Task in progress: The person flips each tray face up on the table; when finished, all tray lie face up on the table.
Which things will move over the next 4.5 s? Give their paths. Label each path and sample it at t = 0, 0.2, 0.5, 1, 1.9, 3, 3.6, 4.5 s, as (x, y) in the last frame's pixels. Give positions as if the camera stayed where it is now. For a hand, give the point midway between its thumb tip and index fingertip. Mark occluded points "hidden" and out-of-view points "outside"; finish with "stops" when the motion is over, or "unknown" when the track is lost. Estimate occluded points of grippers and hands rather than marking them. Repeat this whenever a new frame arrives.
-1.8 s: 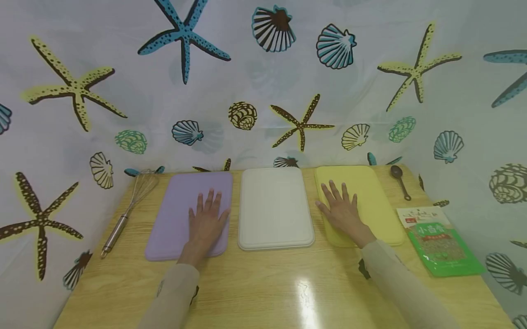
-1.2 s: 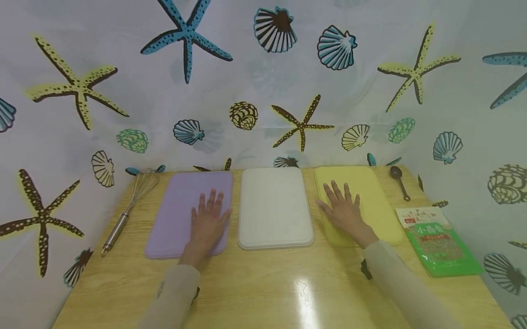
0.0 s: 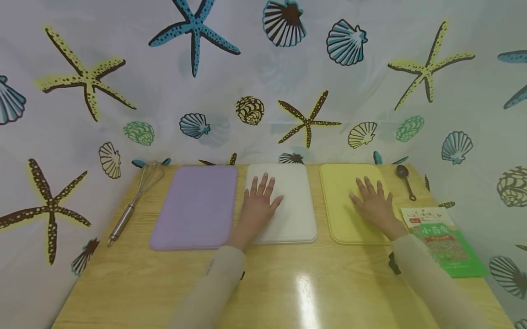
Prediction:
left hand: (263, 185) (270, 186) (283, 191) (310, 199) (325, 208) (318, 213) (318, 211) (315, 208)
right hand: (331, 185) (334, 187) (339, 187) (344, 188) (347, 189) (351, 195) (363, 187) (370, 178)

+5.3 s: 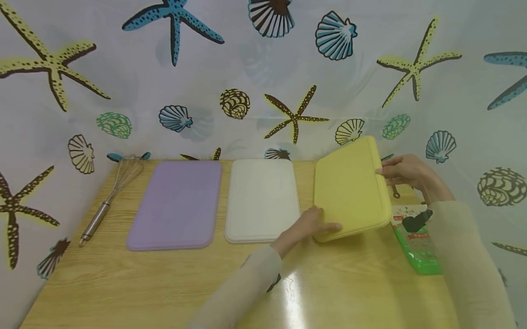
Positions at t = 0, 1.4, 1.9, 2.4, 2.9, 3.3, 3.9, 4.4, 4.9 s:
yellow plastic tray: (351, 189) (340, 179) (333, 175) (327, 180) (320, 184) (319, 187) (316, 191) stops
left hand: (310, 212) (316, 211) (318, 195) (312, 186) (307, 194) (303, 196) (295, 203) (283, 206) (283, 207)
right hand: (352, 167) (328, 151) (315, 150) (301, 154) (291, 158) (293, 158) (315, 190) (316, 193) (319, 195)

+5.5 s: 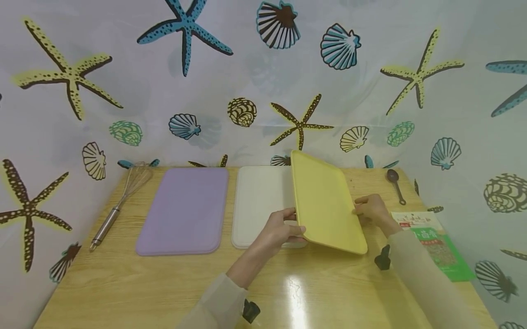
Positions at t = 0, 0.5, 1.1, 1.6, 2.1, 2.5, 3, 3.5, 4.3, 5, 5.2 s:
yellow plastic tray: (325, 202) (332, 203) (341, 203) (349, 203) stops
left hand: (284, 214) (284, 215) (290, 216) (292, 218) (296, 220) (301, 218) (303, 221) (301, 217) (280, 204) (234, 196) (234, 195)
right hand: (332, 203) (339, 200) (350, 195) (357, 194) (358, 195) (358, 194) (358, 196) (359, 198) (342, 190) (285, 187) (278, 190)

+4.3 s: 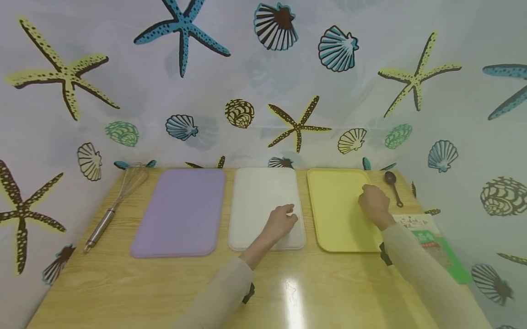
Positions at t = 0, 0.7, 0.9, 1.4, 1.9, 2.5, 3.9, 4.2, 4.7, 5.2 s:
white plastic tray: (267, 207) (267, 207) (267, 207) (267, 207) (267, 207) (267, 208) (269, 202) (271, 201) (273, 199) (274, 193)
left hand: (277, 205) (231, 197) (231, 197) (232, 202) (234, 207) (234, 208) (235, 217) (239, 227) (239, 228) (245, 227)
right hand: (340, 192) (282, 189) (275, 191) (271, 195) (270, 199) (277, 196) (282, 185) (283, 184) (284, 178) (279, 167)

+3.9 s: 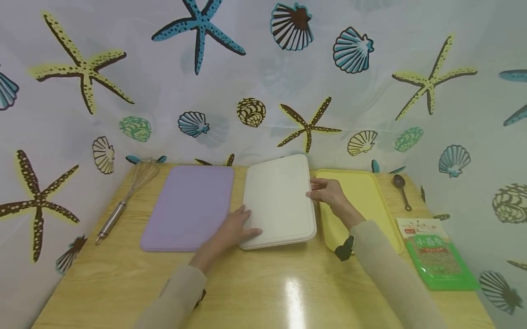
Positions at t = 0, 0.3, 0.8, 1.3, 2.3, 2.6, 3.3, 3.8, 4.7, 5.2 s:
white plastic tray: (278, 201) (280, 200) (282, 198) (284, 192) (281, 188) (276, 188) (267, 190) (263, 192) (255, 198) (256, 199)
left hand: (243, 215) (247, 224) (248, 226) (254, 225) (260, 223) (257, 216) (249, 201) (242, 199) (222, 207) (217, 211)
right hand: (291, 185) (292, 183) (293, 178) (289, 167) (274, 157) (267, 156) (251, 157) (241, 159) (263, 193) (273, 204)

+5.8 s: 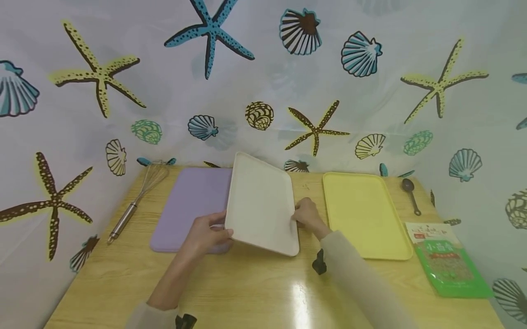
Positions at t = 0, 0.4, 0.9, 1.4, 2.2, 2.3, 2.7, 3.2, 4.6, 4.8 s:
white plastic tray: (262, 203) (265, 206) (275, 205) (281, 208) (284, 210) stops
left hand: (220, 216) (219, 221) (223, 226) (229, 228) (232, 229) (232, 229) (232, 230) (232, 230) (188, 211) (172, 209)
right hand: (280, 212) (282, 209) (294, 202) (299, 202) (300, 205) (300, 205) (300, 206) (300, 206) (277, 197) (260, 199)

